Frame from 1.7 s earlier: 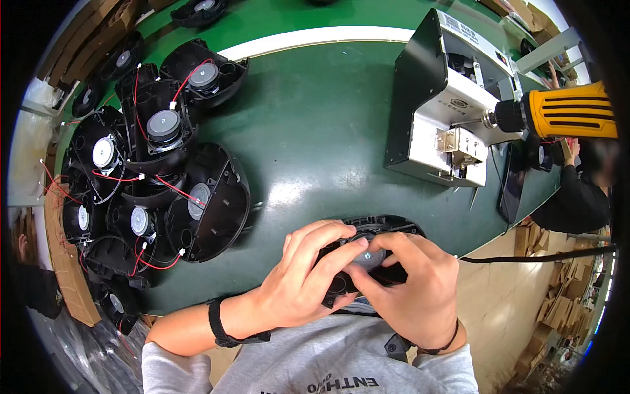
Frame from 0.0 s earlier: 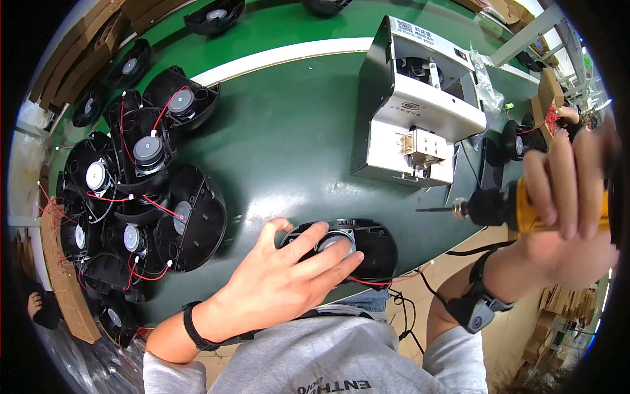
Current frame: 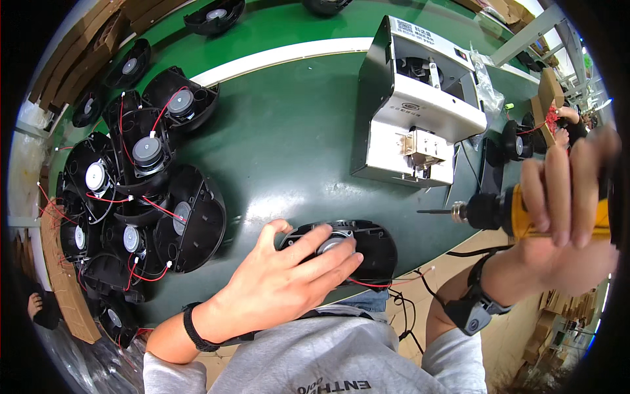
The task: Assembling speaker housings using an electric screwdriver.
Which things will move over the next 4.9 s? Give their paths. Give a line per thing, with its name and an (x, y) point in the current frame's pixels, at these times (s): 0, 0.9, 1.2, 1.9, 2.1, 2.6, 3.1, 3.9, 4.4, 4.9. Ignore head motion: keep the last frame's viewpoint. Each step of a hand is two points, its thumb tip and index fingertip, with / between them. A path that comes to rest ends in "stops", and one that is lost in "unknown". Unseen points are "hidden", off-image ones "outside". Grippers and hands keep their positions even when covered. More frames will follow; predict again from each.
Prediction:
yellow electric screwdriver: (546, 212) (535, 93) (535, 93) (535, 93) (535, 93) (585, 177) (594, 150) hidden hidden hidden
black speaker housing: (345, 253) (342, 250) (346, 255) (349, 251) (351, 245) (346, 247) (342, 239) (343, 240) (374, 233) (374, 233)
black speaker housing: (327, 5) (327, 5) (327, 5) (327, 5) (327, 5) (327, 5) (327, 5) (327, 5) (327, 5) outside
left hand: (321, 289)/(356, 258) (328, 288)/(335, 265) (329, 286)/(337, 260) (323, 288)/(343, 271) (327, 284)/(343, 266) (333, 289)/(344, 265) (330, 280)/(343, 259) (340, 306)/(334, 272) (352, 2)/outside (391, 21)/(403, 7)

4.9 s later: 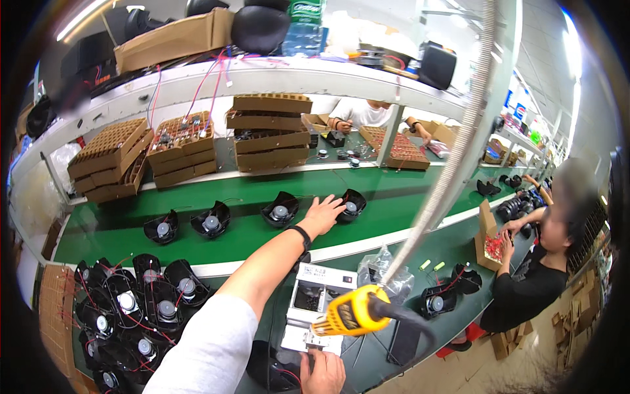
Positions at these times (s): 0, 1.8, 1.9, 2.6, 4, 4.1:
black speaker housing: (349, 206) (308, 206) (313, 208) (249, 288) (262, 304) (262, 304)
black speaker housing: (281, 210) hidden hidden (202, 281) (227, 321) (227, 321)
black speaker housing: (211, 220) (211, 220) (211, 220) (211, 220) (271, 215) (271, 215)
black speaker housing: (161, 229) (161, 229) (161, 229) (161, 229) (221, 221) (221, 220)
left hand: (336, 224)/(347, 208) (280, 214)/(298, 212) (279, 212)/(300, 208) (214, 302)/(225, 300) (249, 233)/(255, 219) (248, 231)/(255, 219)

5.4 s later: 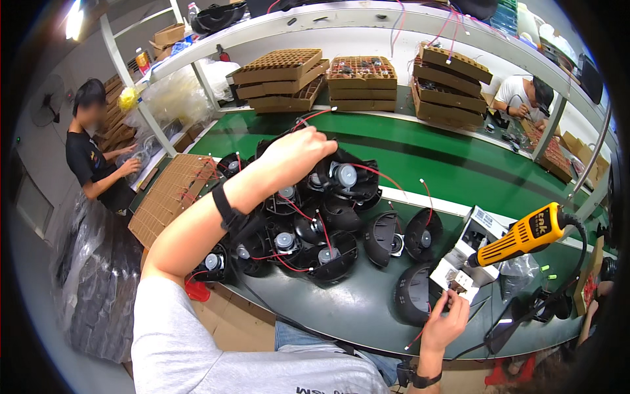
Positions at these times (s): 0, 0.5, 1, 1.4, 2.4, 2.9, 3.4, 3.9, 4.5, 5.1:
yellow electric screwdriver: (519, 237) (519, 237) (519, 237) (519, 237) (519, 237) (530, 247) (529, 301) (520, 317) (515, 247) (515, 247)
black speaker housing: (415, 295) (415, 295) (414, 291) (416, 293) (402, 313) (404, 315) (409, 312) stops
black speaker housing: (349, 177) (365, 185) stops
black speaker housing: (287, 158) (314, 209) (313, 212) (319, 209) stops
left hand: (313, 157)/(325, 151) (285, 199)/(299, 189) (275, 214)/(297, 197) (262, 219)/(292, 193) (385, 328)/(406, 300) (386, 331)/(403, 311) (390, 326)/(407, 311) (384, 327)/(401, 313) (385, 328)/(409, 302) (382, 330)/(402, 313)
right hand: (446, 295)/(451, 294) (441, 298)/(450, 294) (419, 314)/(431, 305) (410, 315)/(428, 303) (420, 335)/(433, 326) (512, 263)/(531, 236) (571, 323)/(527, 277) (506, 305)/(529, 292) (399, 316)/(414, 311) (400, 315)/(415, 309)

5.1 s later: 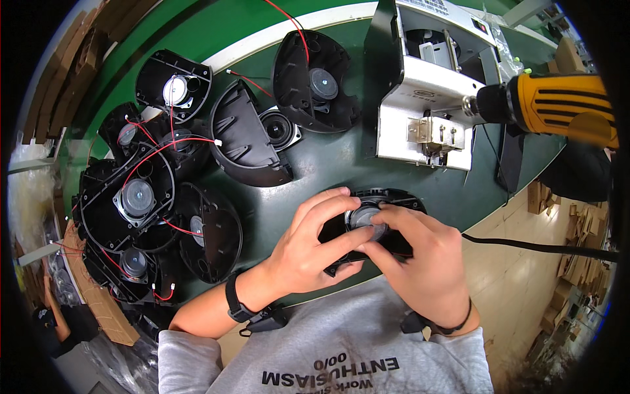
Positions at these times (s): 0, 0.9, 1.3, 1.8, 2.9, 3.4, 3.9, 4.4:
yellow electric screwdriver: (556, 103) (600, 185) (597, 240) (535, 319) (499, 351) (551, 367) (504, 350) (460, 393)
right hand: (367, 240)/(384, 219) (588, 130)/(590, 123) (596, 214)/(596, 173) (490, 312)/(515, 262) (406, 316)/(471, 290) (522, 356)/(567, 282) (414, 276)/(460, 226) (376, 273)/(416, 240)

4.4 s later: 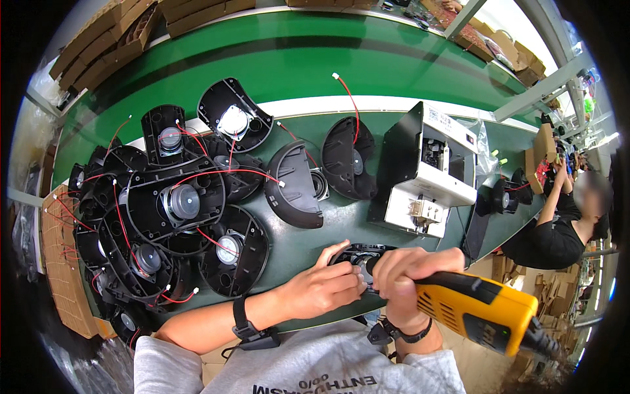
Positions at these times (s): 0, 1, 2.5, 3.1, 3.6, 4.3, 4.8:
yellow electric screwdriver: (461, 302) (499, 199) (508, 199) stops
black speaker housing: (364, 270) (414, 5) (401, 65) stops
black speaker housing: (349, 159) (349, 159) (347, 151) (386, 272) stops
left hand: (351, 299)/(359, 290) (341, 39)/outside (342, 123)/(330, 113) (354, 246)/(352, 195) (361, 294)/(367, 244) (364, 292)/(378, 246) (363, 293)/(377, 249)
right hand: (395, 280)/(416, 264) (421, 238)/(416, 218) (380, 239)/(371, 245) (407, 277)/(398, 241) (411, 272)/(417, 264) (375, 275)/(390, 258) (374, 277)/(390, 259)

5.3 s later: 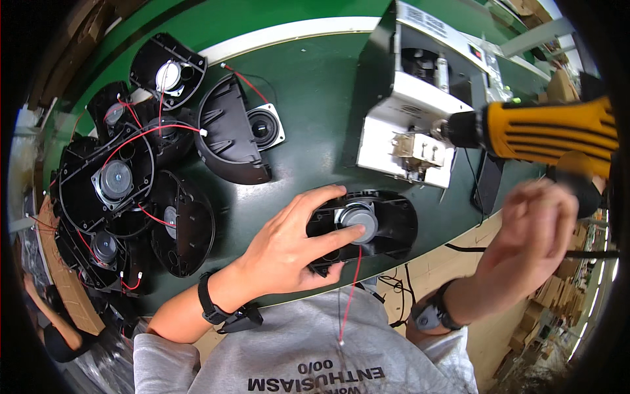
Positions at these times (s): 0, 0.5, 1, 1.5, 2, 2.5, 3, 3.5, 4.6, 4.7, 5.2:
yellow electric screwdriver: (541, 133) (604, 238) (587, 252) (578, 244) (486, 279) (415, 285) (541, 262) (585, 244) (580, 219) (573, 233) (492, 294)
black speaker housing: (360, 226) (357, 224) (359, 222) (358, 225) (366, 226) (367, 226) (361, 226) (349, 216) (348, 223) (348, 226) (355, 221)
left hand: (334, 265)/(362, 235) (342, 260)/(359, 237) (344, 257)/(359, 237) (343, 260)/(359, 240) (349, 261)/(361, 244) (349, 266)/(359, 243) (346, 260)/(360, 239) (335, 251)/(349, 236) (335, 261)/(348, 241) (336, 261)/(348, 241) (336, 259)/(355, 236)

